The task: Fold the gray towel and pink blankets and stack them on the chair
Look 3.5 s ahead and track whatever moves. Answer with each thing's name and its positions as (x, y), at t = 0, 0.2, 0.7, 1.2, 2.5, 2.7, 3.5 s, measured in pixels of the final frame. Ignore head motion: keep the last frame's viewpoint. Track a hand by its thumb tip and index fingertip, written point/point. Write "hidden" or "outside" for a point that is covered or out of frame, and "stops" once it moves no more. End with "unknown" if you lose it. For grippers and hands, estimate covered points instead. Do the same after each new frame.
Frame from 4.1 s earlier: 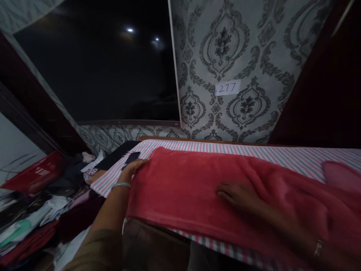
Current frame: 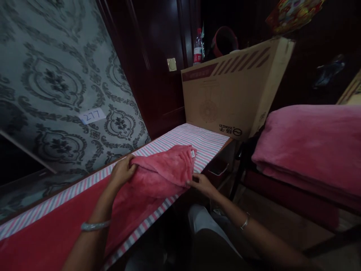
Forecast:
coral-pink fleece blanket: (121, 203) (124, 205) (132, 205) (140, 198) (143, 196) (142, 199) (136, 200)
left hand: (136, 164)/(137, 160) (133, 166)/(135, 163) (156, 145)/(152, 135) (149, 135)/(149, 135) (146, 159)/(144, 157) (141, 162)/(137, 159) (131, 176)/(128, 174)
right hand: (185, 182)/(190, 185) (185, 165)/(188, 166) (158, 121)/(159, 122) (179, 185)/(178, 182) (197, 182)/(199, 181) (193, 185)/(196, 184) (193, 157)/(197, 157)

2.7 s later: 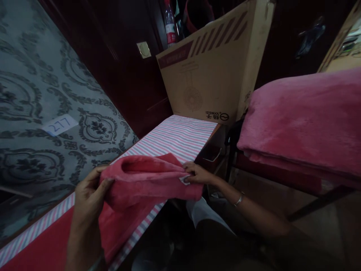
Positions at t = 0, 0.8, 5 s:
coral-pink fleece blanket: (124, 215) (117, 218) (136, 171)
left hand: (114, 176)/(111, 172) (110, 191)/(108, 187) (153, 188)/(154, 179)
right hand: (183, 183)/(186, 181) (175, 157)/(181, 155) (190, 131)/(193, 130)

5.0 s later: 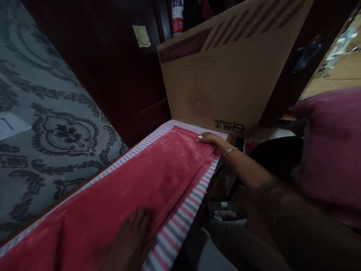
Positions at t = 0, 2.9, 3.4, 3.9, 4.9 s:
coral-pink fleece blanket: (121, 203) (154, 201) (151, 212) (149, 209) (131, 242)
left hand: (147, 231)/(149, 214) (188, 221)/(185, 213) (197, 195)/(197, 193) (191, 197)/(193, 192) outside

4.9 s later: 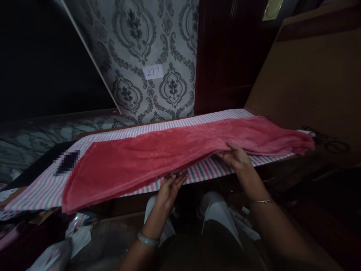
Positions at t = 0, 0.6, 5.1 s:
coral-pink fleece blanket: (189, 149) (186, 152) (182, 159)
left hand: (177, 176)/(173, 176) (172, 180)/(169, 184) unknown
right hand: (224, 144)/(221, 138) (223, 158)/(225, 154) (205, 127)/(200, 125)

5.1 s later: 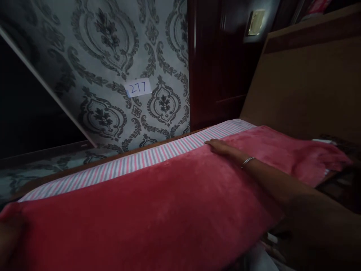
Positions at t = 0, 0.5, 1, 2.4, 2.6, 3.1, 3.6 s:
coral-pink fleece blanket: (192, 196) (186, 200) (181, 206) (175, 218) (176, 220) (179, 214) (196, 188)
right hand: (212, 148)/(205, 145) (202, 159)/(199, 147) (213, 186)/(206, 173) (272, 212)/(268, 203) (267, 208)/(267, 205) (279, 205)/(276, 212) (287, 197)/(283, 198)

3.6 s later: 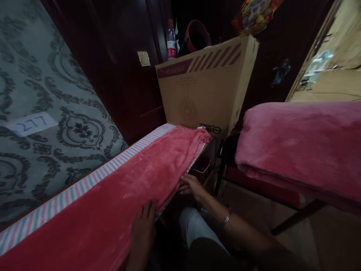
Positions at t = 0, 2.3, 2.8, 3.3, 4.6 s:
coral-pink fleece blanket: (116, 203) (140, 183) (136, 177) (143, 180) (147, 182)
right hand: (178, 176)/(180, 178) (212, 134)/(210, 128) (193, 142)/(194, 137) (180, 129)/(180, 129) (173, 133)/(173, 130)

